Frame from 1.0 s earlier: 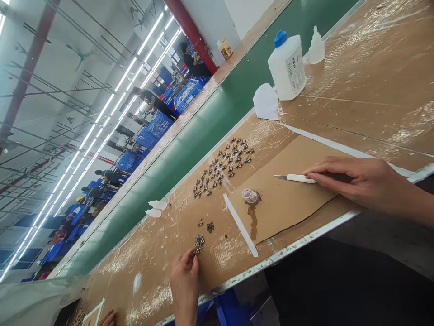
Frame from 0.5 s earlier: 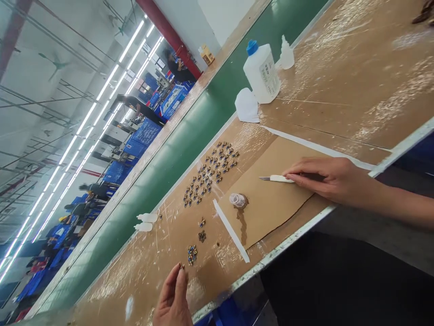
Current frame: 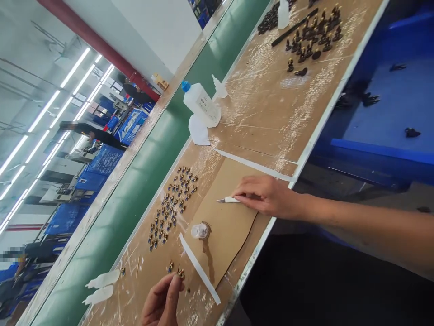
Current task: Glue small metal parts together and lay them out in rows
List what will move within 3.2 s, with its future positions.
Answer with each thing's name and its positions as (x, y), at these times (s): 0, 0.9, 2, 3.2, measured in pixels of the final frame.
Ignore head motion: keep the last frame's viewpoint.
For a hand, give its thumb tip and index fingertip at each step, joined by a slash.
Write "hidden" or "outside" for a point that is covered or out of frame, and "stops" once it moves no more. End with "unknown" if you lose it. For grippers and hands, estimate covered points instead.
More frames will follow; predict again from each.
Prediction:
small gold and dark metal part: (165, 299) (191, 229) (174, 279) (187, 293)

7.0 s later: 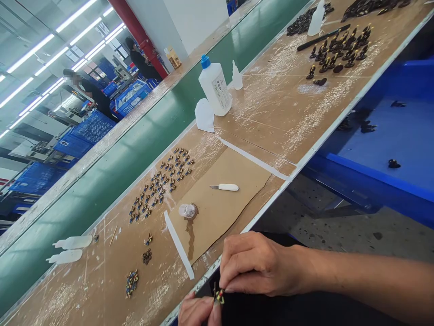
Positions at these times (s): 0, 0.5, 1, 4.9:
white-handled craft knife: (226, 187) (226, 187) (224, 184) (212, 201)
small gold and dark metal part: (218, 295) (220, 294) (159, 234) hidden
right hand: (229, 295)/(222, 291) (229, 291)/(223, 290) (236, 197)/(226, 198) unknown

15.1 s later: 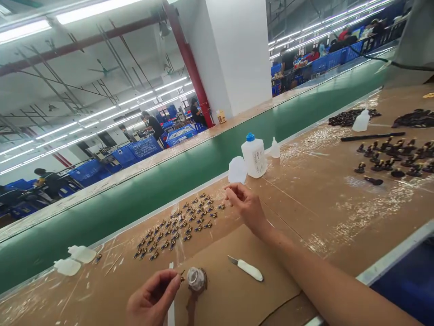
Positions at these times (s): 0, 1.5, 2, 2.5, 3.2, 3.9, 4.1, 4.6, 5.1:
small gold and dark metal part: (181, 276) (171, 270) (162, 298) outside (191, 267) (193, 264) (177, 277) outside outside
left hand: (183, 275)/(179, 276) (171, 268)/(171, 271) unknown
right hand: (226, 189)/(225, 192) (224, 193)/(222, 196) (222, 199)/(221, 200) (222, 199)/(222, 200) (218, 198)/(219, 198) (219, 195)/(220, 199) (222, 195)/(222, 198) (221, 200)/(219, 201) (222, 200)/(220, 202)

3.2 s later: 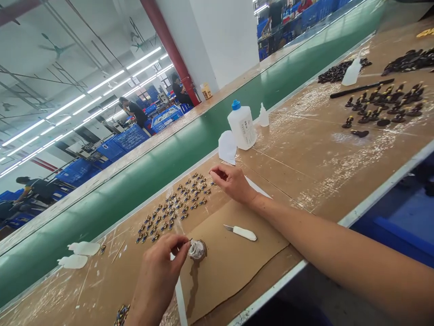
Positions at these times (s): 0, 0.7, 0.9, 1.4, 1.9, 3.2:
small gold and dark metal part: (189, 242) (191, 239) (176, 253) (147, 319) (151, 316) (153, 312)
left hand: (190, 242)/(190, 246) (193, 243)/(192, 247) (177, 257)/(172, 258) (145, 320)/(141, 323) (150, 314)/(147, 320) (155, 308)/(151, 323)

